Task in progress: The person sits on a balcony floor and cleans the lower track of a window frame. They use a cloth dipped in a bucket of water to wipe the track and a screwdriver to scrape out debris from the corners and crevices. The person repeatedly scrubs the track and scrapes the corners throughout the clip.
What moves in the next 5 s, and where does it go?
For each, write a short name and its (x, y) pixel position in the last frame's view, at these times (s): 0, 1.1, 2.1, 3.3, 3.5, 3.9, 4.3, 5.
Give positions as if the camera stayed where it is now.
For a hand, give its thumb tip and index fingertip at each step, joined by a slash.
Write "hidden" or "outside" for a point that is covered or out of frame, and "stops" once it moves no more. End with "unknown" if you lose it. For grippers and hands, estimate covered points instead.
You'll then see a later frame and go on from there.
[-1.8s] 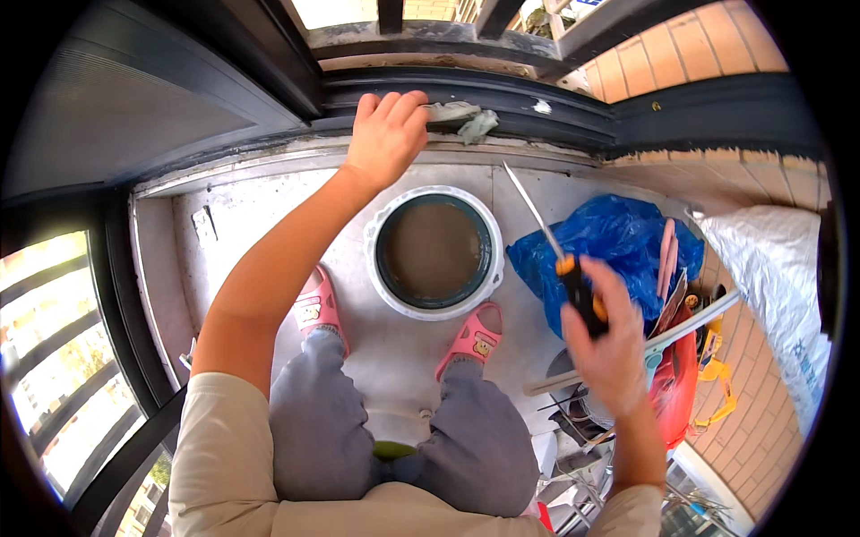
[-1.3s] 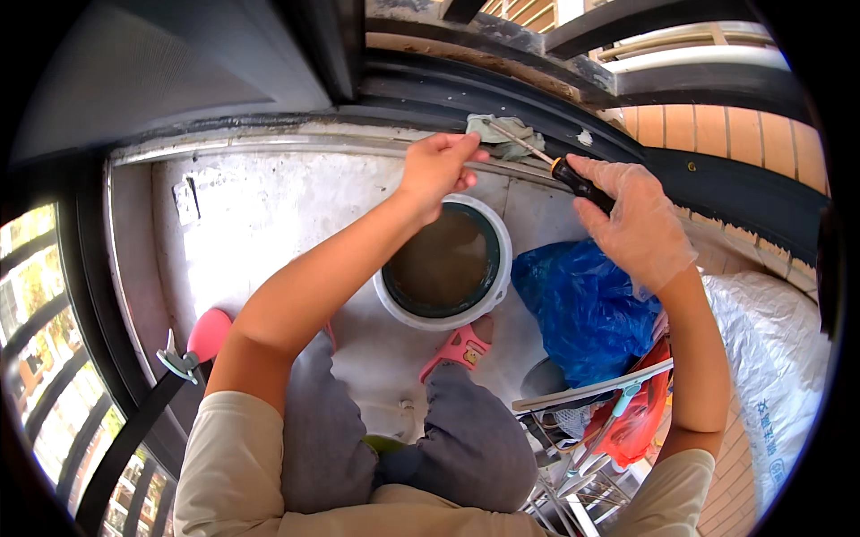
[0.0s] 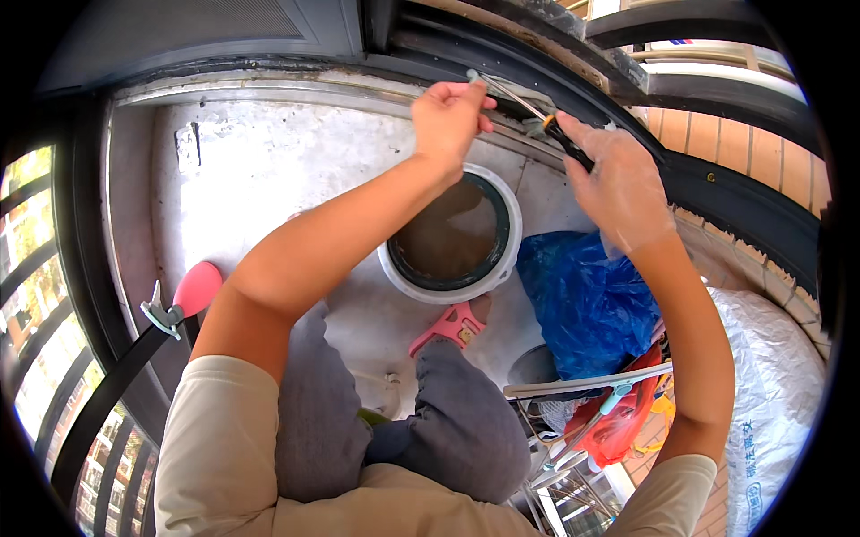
black and yellow screwdriver: (543, 118) (465, 89) (474, 75) (635, 190) (639, 183) (661, 187) (656, 179) (575, 140)
grey-green cloth: (515, 102) (450, 70) (465, 89) (611, 156) (614, 149) (614, 150) (617, 151) (556, 112)
left hand: (481, 83)/(478, 92) (406, 63)/(405, 74) (406, 56)/(410, 67) (453, 128)/(452, 137) (457, 134)/(456, 143) (534, 181)/(532, 174) (571, 182)/(591, 141) (503, 139)/(503, 89)
right hand: (577, 158)/(565, 122) (508, 128)/(492, 89) (520, 99)/(492, 61) (659, 229)/(660, 207) (658, 225)/(660, 201) (674, 218)/(677, 183) (672, 205)/(671, 172) (597, 173)/(601, 148)

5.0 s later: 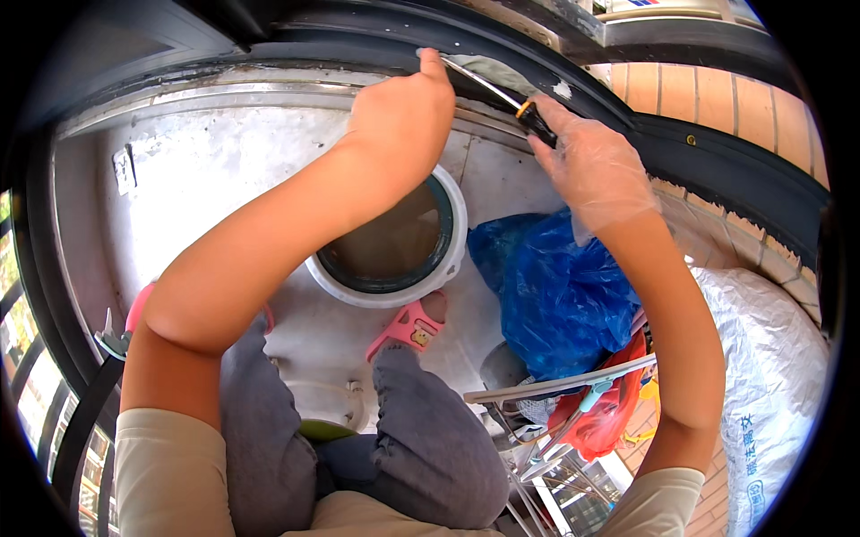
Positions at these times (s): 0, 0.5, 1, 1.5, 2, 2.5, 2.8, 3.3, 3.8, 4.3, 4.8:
black and yellow screwdriver: (515, 105) (617, 157) (656, 198) (663, 188) (645, 181) (616, 155) (560, 129) (605, 138) (551, 114) (534, 115) (565, 104)
grey-green cloth: (486, 74) (590, 128) (609, 144) (615, 144) (612, 143) (572, 131) (534, 118) (540, 112) (499, 90) (483, 92) (502, 95)
left hand: (424, 115)/(421, 57) (563, 163)/(548, 113) (578, 186)/(578, 144) (585, 158)/(580, 131) (587, 138)/(589, 127) (546, 117)/(562, 112) (484, 92)/(504, 79) (481, 96)/(501, 77) (483, 86)/(495, 67) (463, 81)/(473, 64) (470, 87)/(488, 71)
right hand: (546, 142)/(550, 112) (633, 188)/(636, 161) (666, 234)/(674, 209) (682, 225)/(684, 208) (667, 222)/(659, 208) (652, 194)/(636, 166) (602, 168)/(584, 142) (654, 173)/(637, 148) (615, 149)/(592, 125) (579, 143)/(560, 116) (617, 139)/(615, 132)

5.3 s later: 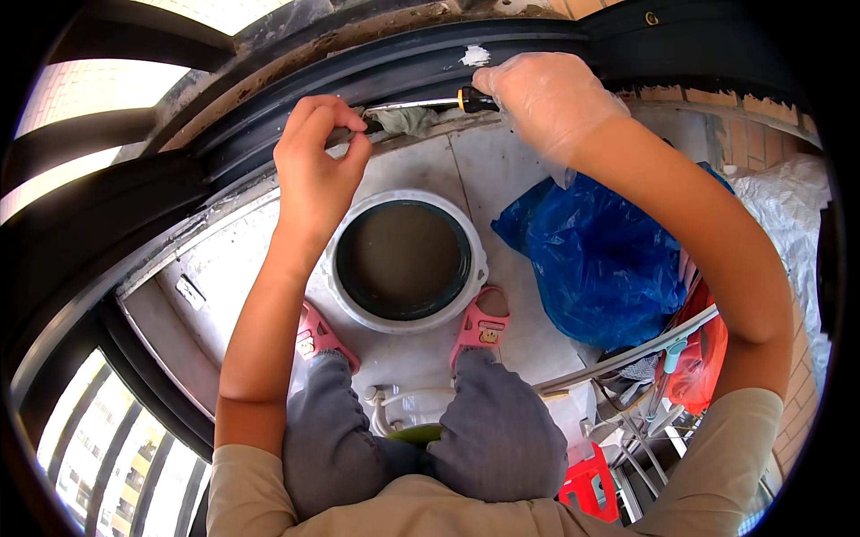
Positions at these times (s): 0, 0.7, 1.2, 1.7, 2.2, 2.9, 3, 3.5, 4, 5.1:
black and yellow screwdriver: (453, 101) (453, 107) (458, 241) (501, 311) (498, 312) (547, 255) (566, 236) (599, 188) (591, 134) (590, 107)
grey-green cloth: (390, 122) (371, 129) (318, 241) (325, 231) (379, 248) (549, 45) (559, 58) (566, 50) (570, 36) hidden
left hand: (355, 132)/(354, 124) (349, 130)/(341, 126) (305, 239)/(291, 230) (304, 237)/(291, 220) (374, 223)/(392, 214) (549, 46)/(548, 28) (560, 51)/(555, 34) (564, 36)/(574, 28) (572, 41)/(568, 31) (538, 53)/(544, 47)
right hand: (519, 91)/(488, 76) (522, 110)/(496, 92) (513, 247)/(506, 236) (518, 346)/(529, 328) (508, 351)/(514, 328) (527, 304)/(535, 283) (537, 289)/(541, 267) (569, 224)/(568, 205) (579, 166)/(584, 137) (583, 145)/(591, 121)

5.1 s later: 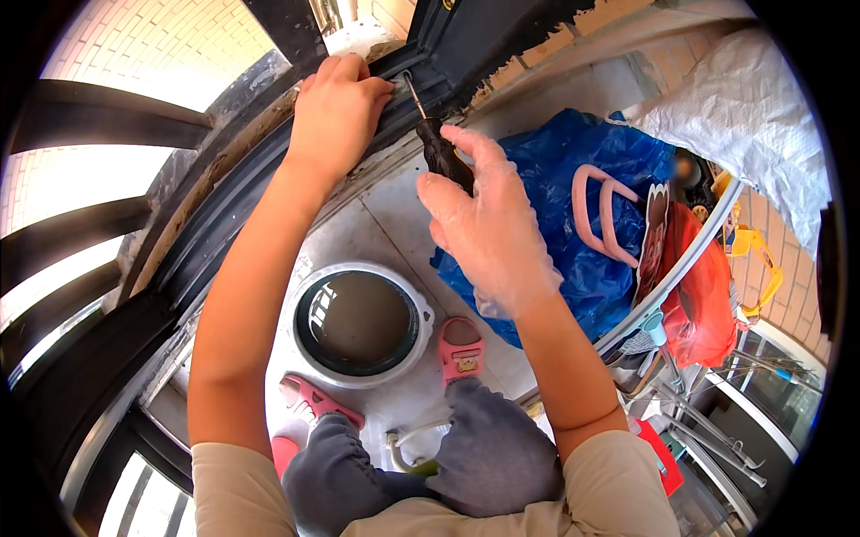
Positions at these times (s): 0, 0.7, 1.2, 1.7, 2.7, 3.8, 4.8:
black and yellow screwdriver: (431, 134) (428, 134) (429, 132) (413, 136) (393, 156) (425, 146) (470, 196)
grey-green cloth: hidden (409, 78) (409, 75) (412, 73) hidden hidden (390, 93)
left hand: (385, 96)/(389, 87) (399, 88)/(397, 87) (391, 92)/(400, 80) (385, 92)/(403, 71) (388, 107)/(407, 70) (394, 100)/(414, 77) (381, 108)/(385, 94)
right hand: (428, 181)/(447, 143) (415, 145)/(424, 136) (405, 161)/(430, 134) (383, 163)/(421, 138) (368, 183)/(379, 134) (408, 155)/(415, 123) (459, 233)/(467, 200)

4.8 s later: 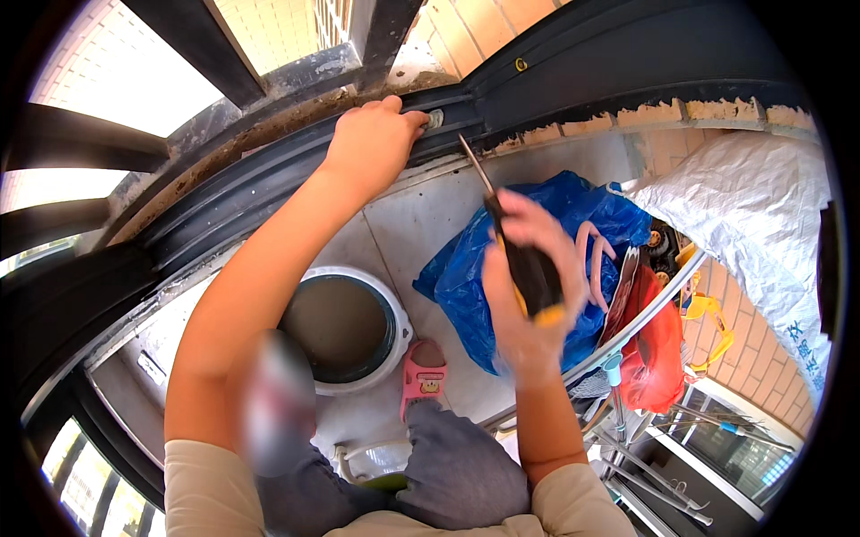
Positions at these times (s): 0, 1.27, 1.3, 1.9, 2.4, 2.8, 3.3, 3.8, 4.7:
black and yellow screwdriver: (507, 226) (426, 277) (427, 281) (415, 312) (334, 377) (345, 372) (363, 375) (368, 380) (391, 387)
grey-green cloth: (431, 119) (227, 344) (228, 345) hidden hidden hidden hidden hidden hidden
black-framed sliding glass window: (78, 295) (78, 295) (78, 295) (78, 295) (17, 327) (27, 307) (22, 306) (29, 279) (57, 253)
left hand: (420, 131)/(425, 119) (225, 318)/(229, 316) (226, 320)/(227, 324) (135, 356)/(125, 334) (23, 290)/(28, 281) (17, 265)/(20, 267) (39, 261)/(19, 262) unknown
right hand: (488, 255)/(507, 229) (440, 329)/(467, 295) (436, 333)/(464, 297) (430, 358)/(449, 321) (354, 407)/(349, 378) (359, 401)/(356, 370) (374, 403)/(373, 372) (376, 409)/(373, 377) (395, 416)/(397, 386)

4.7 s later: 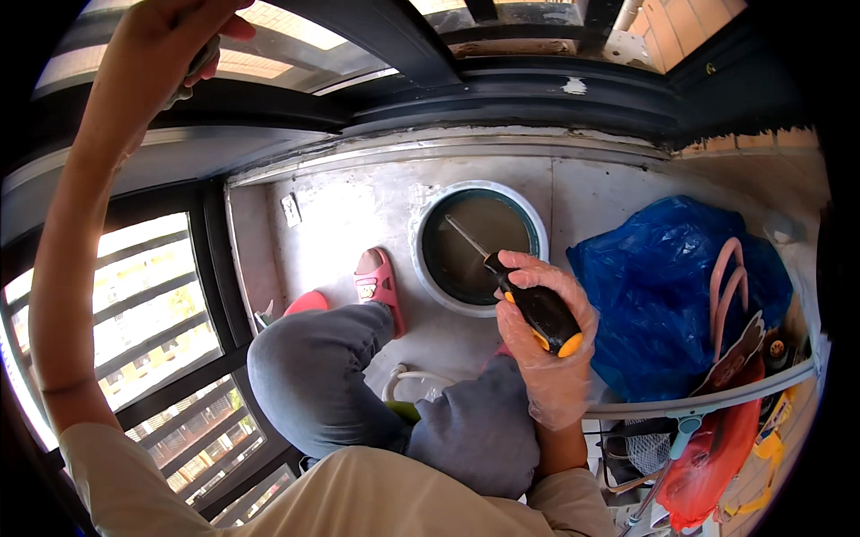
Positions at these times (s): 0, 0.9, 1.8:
black and yellow screwdriver: (511, 279) (566, 309) (555, 522)
grey-green cloth: (198, 64) (392, 208) (348, 379)
black-framed sliding glass window: (275, 47) (303, 34) (303, 34)
left hand: (213, 14)/(230, 14) (365, 200)/(424, 156) (318, 389)/(372, 355)
right hand: (496, 312)/(517, 278) (540, 353)/(569, 311) (536, 517)/(539, 511)

